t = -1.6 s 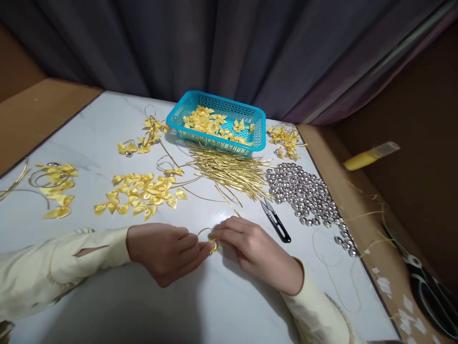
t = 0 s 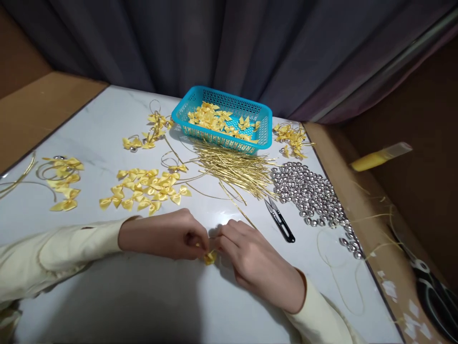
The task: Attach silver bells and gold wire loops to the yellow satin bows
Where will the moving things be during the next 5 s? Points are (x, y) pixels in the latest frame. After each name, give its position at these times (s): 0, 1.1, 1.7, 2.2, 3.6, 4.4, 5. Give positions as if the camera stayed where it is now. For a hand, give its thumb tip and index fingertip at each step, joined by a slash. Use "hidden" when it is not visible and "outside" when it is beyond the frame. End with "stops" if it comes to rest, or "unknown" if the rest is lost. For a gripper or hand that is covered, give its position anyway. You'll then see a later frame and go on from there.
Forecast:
yellow satin bow with silver bell and gold loop: (209, 257) (204, 247) (205, 220) (209, 222) (210, 228) (211, 223) (211, 224)
black thread snips: (281, 222) (277, 214) (262, 202) (235, 215) (234, 229) (290, 212) (298, 226)
left hand: (198, 249)/(204, 259) (203, 243)/(201, 252) (206, 217)/(203, 227) (203, 220)/(204, 228) (199, 224)/(205, 231) (201, 222)/(206, 228) (205, 219)/(206, 228)
right hand: (225, 249)/(220, 254) (275, 218)/(279, 215) (258, 205)/(251, 193) (233, 219)/(228, 221) (229, 235)/(219, 233) (291, 218)/(296, 219) (207, 228)/(211, 223)

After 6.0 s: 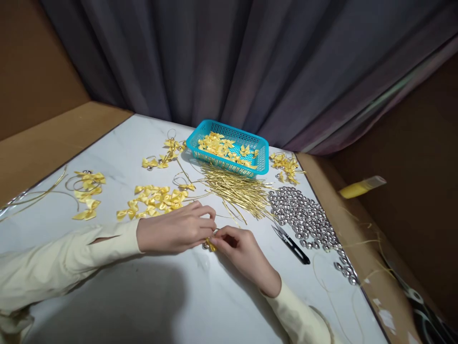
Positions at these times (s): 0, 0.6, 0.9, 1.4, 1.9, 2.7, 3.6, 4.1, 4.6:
yellow satin bow with silver bell and gold loop: (210, 245) (212, 242) (215, 243) (216, 244) (215, 246) (217, 243) (222, 244) stops
left hand: (208, 236)/(206, 243) (201, 234)/(203, 241) (203, 237)/(209, 242) (211, 241)/(213, 246) (215, 246)/(212, 250) (216, 234)/(226, 235) (208, 248)/(209, 258) (207, 241)/(205, 258) (208, 231)/(208, 258)
right hand: (212, 239)/(213, 245) (228, 239)/(212, 238) (226, 237)/(217, 243) (227, 236)/(218, 240) (230, 237)/(219, 243) (234, 236)/(227, 242) (226, 233)/(225, 240) stops

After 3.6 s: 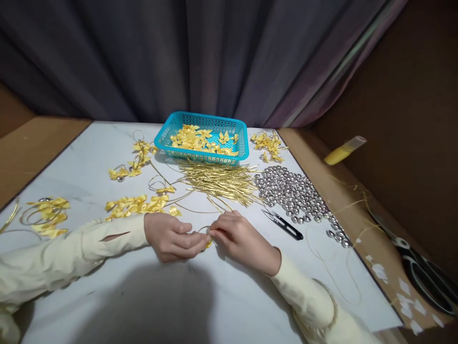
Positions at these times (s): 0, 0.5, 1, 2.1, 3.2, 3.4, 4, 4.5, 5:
yellow satin bow with silver bell and gold loop: (208, 244) (208, 244) (208, 244) (197, 250) (190, 257) (189, 258) (191, 259) stops
left hand: (194, 252)/(197, 262) (192, 245)/(193, 263) (192, 233)/(197, 260) (202, 241)/(207, 236) (192, 250)/(206, 241) (192, 249)/(206, 241) (187, 248)/(201, 240) stops
right hand: (211, 231)/(211, 238) (210, 232)/(209, 238) (211, 230)/(209, 238) (207, 243)/(207, 250) (203, 253)/(199, 257) (202, 254)/(199, 257) (200, 255)/(200, 260) (202, 253)/(199, 258) (209, 253)/(203, 259)

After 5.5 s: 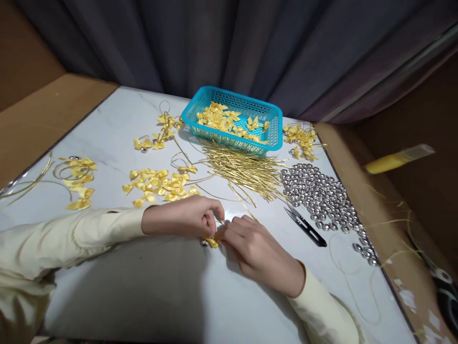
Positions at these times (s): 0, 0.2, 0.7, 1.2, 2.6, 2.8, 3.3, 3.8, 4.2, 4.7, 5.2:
yellow satin bow with silver bell and gold loop: (210, 243) (212, 241) (209, 242) (208, 243) (207, 241) (206, 238) (217, 235) (227, 225) (233, 218) (233, 214) (233, 218)
left hand: (208, 230)/(221, 224) (208, 230)/(219, 224) (209, 234)/(219, 224) (207, 235)/(217, 225) (209, 237)/(218, 223) (206, 230)/(220, 223) (206, 227)/(211, 237) (208, 228)/(217, 237) (228, 226)/(229, 227) (233, 218)/(238, 217) (233, 216)/(236, 214)
right hand: (231, 240)/(222, 245) (231, 231)/(226, 235) (221, 232)/(218, 237) (218, 235)/(214, 242) (208, 236)/(213, 240) (214, 234)/(217, 240) (224, 224)/(232, 229) (225, 224)/(236, 216) (229, 219)/(236, 210) (241, 210)/(245, 205) (241, 206)/(246, 200)

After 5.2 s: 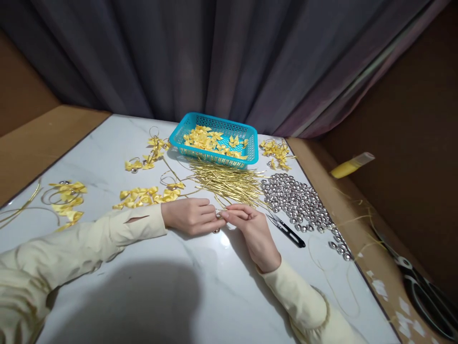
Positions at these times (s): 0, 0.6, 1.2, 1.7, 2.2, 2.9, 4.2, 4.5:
yellow satin bow with silver bell and gold loop: (218, 226) (219, 232) (221, 231) (207, 239) (205, 245) (204, 245) (223, 229) (227, 230)
left hand: (217, 224)/(220, 223) (214, 233)/(217, 230) (214, 234)/(213, 230) (209, 231)/(204, 241) (198, 239)/(197, 248) (210, 240)/(205, 251) (207, 251)/(227, 263) (209, 246)/(222, 267)
right hand: (222, 214)/(227, 209) (217, 218)/(225, 215) (223, 220)/(228, 221) (227, 239)/(215, 237) (221, 239)/(214, 243) (218, 236)/(225, 227) (230, 216)/(239, 207) (227, 220)/(239, 214)

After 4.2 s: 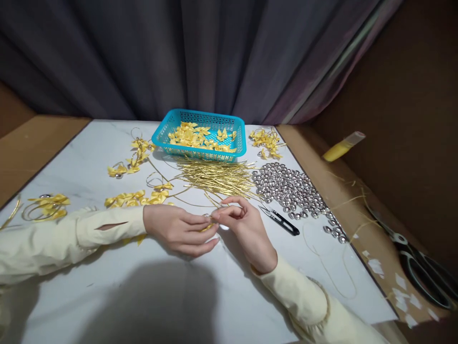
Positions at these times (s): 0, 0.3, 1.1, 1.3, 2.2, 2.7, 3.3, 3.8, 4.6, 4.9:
yellow satin bow with silver bell and gold loop: (210, 226) (214, 227) (199, 244) (195, 249) (200, 238) (204, 255) (205, 243) (192, 228) (174, 203) (182, 204)
left hand: (195, 251)/(216, 261) (196, 245)/(210, 265) (202, 233)/(208, 219) (203, 238)/(206, 219) (189, 237)/(206, 225) (190, 264)/(209, 251) (200, 250)/(203, 248) (167, 230)/(192, 232) (140, 233)/(177, 223) (149, 226)/(173, 222)
right hand: (214, 213)/(225, 202) (213, 217)/(225, 209) (212, 232)/(222, 227) (213, 245)/(211, 250) (204, 227)/(223, 218) (204, 229)/(229, 215) (212, 229)/(237, 219) (223, 214)/(194, 207) (188, 223)/(213, 226) (205, 222)/(216, 241)

